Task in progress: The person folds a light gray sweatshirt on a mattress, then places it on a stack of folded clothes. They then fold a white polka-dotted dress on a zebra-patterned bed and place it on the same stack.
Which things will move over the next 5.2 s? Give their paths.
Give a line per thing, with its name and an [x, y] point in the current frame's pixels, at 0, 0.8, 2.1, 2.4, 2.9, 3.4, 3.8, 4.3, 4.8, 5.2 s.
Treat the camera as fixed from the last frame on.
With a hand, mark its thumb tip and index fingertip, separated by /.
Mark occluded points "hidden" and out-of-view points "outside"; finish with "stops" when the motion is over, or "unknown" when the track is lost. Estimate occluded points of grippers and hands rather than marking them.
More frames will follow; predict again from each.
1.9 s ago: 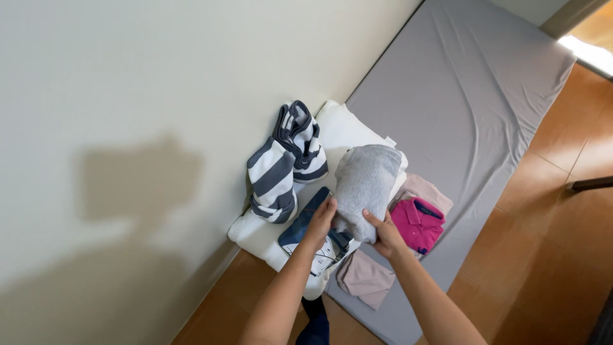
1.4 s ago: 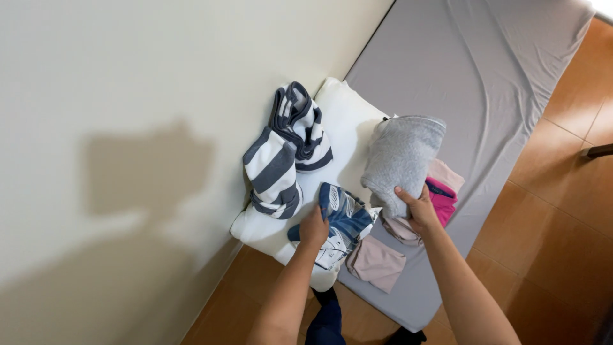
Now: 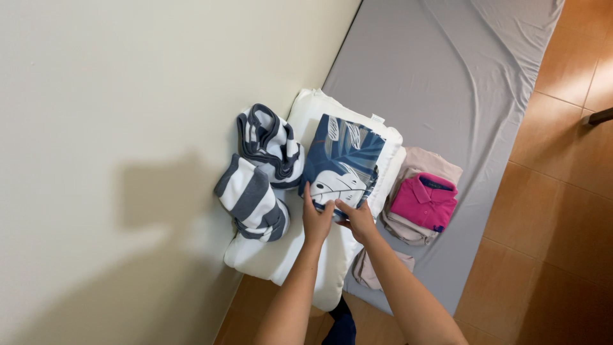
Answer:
folded blue leaf-print cloth: [342, 163] [333, 146] [317, 149] [324, 149] [294, 185] stops
left hand: [331, 202]/[307, 182] [335, 190]/[315, 181] [319, 195]/[315, 178] [323, 197]/[320, 176] [357, 235]/[360, 220] [491, 324]/[501, 314] outside outside outside outside
right hand: [338, 201]/[345, 195] [352, 179]/[355, 160] [338, 191]/[328, 175] [333, 201]/[325, 181] [358, 235]/[353, 226] [485, 308]/[482, 300] outside outside outside outside

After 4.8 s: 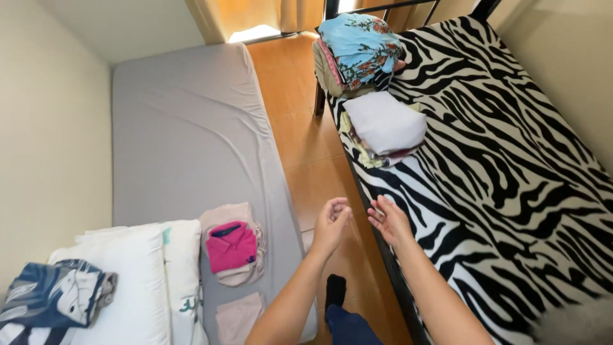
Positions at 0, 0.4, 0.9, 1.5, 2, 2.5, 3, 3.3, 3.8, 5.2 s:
white polka-dotted dress: [385, 123] [391, 124] [390, 121] [242, 279] [244, 330] [275, 341] outside outside [258, 342] outside
left hand: [348, 210]/[346, 201] [345, 189]/[342, 182] [328, 196]/[325, 189] [229, 274]/[246, 261] [237, 297]/[225, 270] [249, 314]/[246, 294] [210, 313]/[209, 294] [221, 318]/[223, 298] [232, 307]/[233, 286] [212, 314]/[219, 302]
right hand: [382, 199]/[378, 196] [388, 145]/[380, 158] [395, 130]/[393, 127] [294, 310]/[289, 293] [264, 326]/[265, 306] [297, 334]/[307, 308] outside/[311, 335] [275, 344]/[296, 279] [293, 296]/[277, 287] [307, 316]/[307, 282]

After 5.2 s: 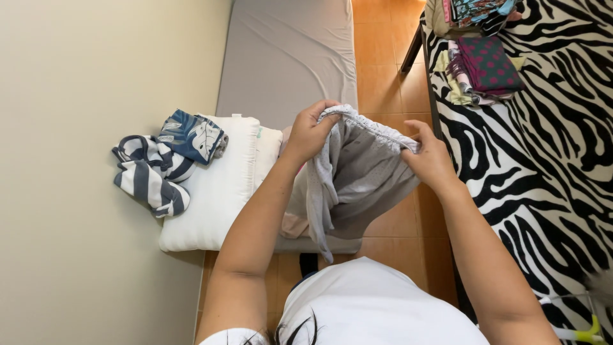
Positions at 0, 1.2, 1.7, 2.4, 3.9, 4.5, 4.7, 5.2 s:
white polka-dotted dress: [359, 172] [383, 183] [375, 196] [411, 245] outside outside outside outside
left hand: [338, 114]/[343, 109] [357, 132]/[355, 126] [379, 145]/[381, 139] [438, 195]/[439, 191] [379, 300]/[386, 291] [349, 271]/[356, 260] [350, 280]/[354, 266] [334, 318]/[343, 293]
right hand: [403, 151]/[408, 123] [457, 169]/[463, 168] [432, 206]/[433, 199] [450, 257]/[437, 237] outside outside outside outside

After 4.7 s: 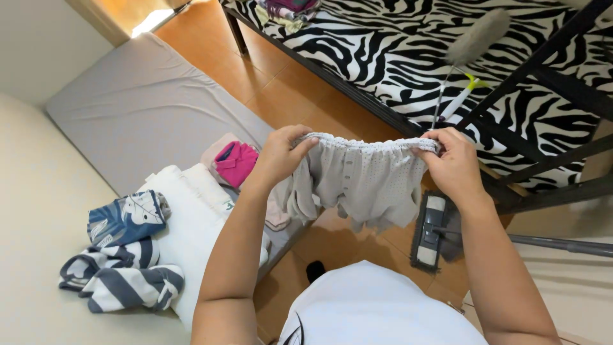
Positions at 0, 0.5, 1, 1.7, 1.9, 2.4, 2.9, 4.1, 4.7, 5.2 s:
white polka-dotted dress: [359, 180] [365, 180] [351, 189] [333, 196] [312, 193] [251, 150] [239, 120] [205, 60] outside outside
left hand: [315, 141]/[311, 134] [328, 172]/[321, 158] [296, 177]/[292, 170] [276, 184]/[281, 181] [268, 180]/[274, 176] [214, 145]/[218, 140] [228, 100]/[210, 92] [163, 32]/[162, 33] [125, 10]/[123, 13] outside
right hand: [414, 149]/[423, 140] [418, 131]/[425, 125] [406, 133]/[407, 129] [371, 141]/[370, 134] [351, 137]/[349, 134] [275, 89]/[271, 85] [223, 94]/[209, 93] [190, 31]/[199, 41] outside outside

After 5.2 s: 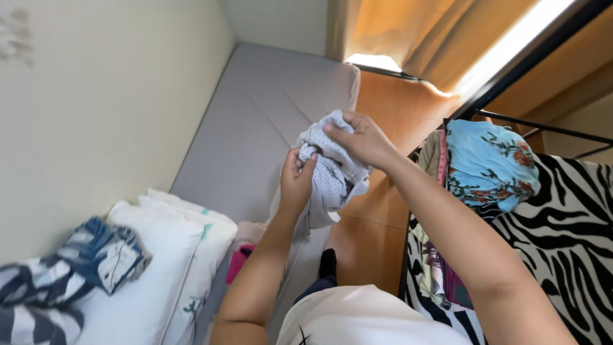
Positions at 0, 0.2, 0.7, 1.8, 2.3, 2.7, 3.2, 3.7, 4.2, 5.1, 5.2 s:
white polka-dotted dress: [328, 171] [343, 157] [348, 135] [339, 124] [334, 143] [316, 161] [330, 150] [345, 170] [340, 205] [416, 343] outside
left hand: [315, 156]/[313, 150] [327, 145]/[325, 140] [328, 132]/[319, 118] [310, 55]/[310, 57] [290, 120]/[290, 112] [301, 106]/[311, 98] [319, 88]/[335, 77] [301, 140]/[310, 133] [283, 171]/[290, 165] [359, 274]/[374, 259] [377, 279]/[391, 272]
right hand: [328, 123]/[324, 126] [339, 110]/[333, 108] [345, 82]/[339, 86] [379, 124]/[381, 125] [430, 74]/[431, 67] [391, 150]/[388, 139] [359, 141]/[355, 126] [397, 114]/[390, 117] [402, 215]/[397, 190] outside outside

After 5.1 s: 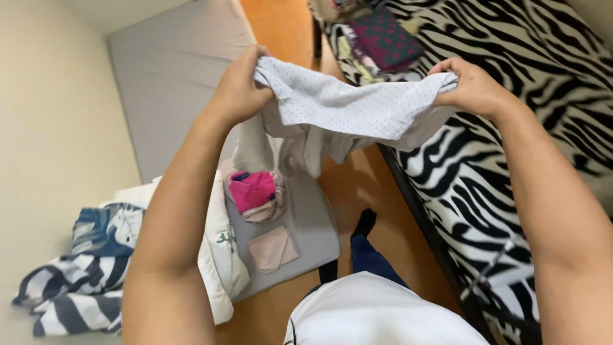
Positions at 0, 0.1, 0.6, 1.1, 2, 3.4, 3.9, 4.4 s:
white polka-dotted dress: [345, 113] [364, 125] [482, 162] [511, 150] [485, 142] [493, 147] [471, 153] [466, 149]
left hand: [263, 78]/[264, 55] [288, 84]/[292, 70] [393, 60]/[397, 53] [453, 61]/[451, 64] [473, 49]/[472, 54] [483, 111]/[476, 100] [505, 155]/[517, 144] [474, 127]/[469, 128]
right hand: [431, 96]/[433, 77] [458, 128]/[460, 103] [592, 174]/[587, 163] outside/[590, 150] [586, 126]/[565, 132] [560, 127]/[571, 121] [507, 131]/[491, 136] [495, 137]/[491, 132]

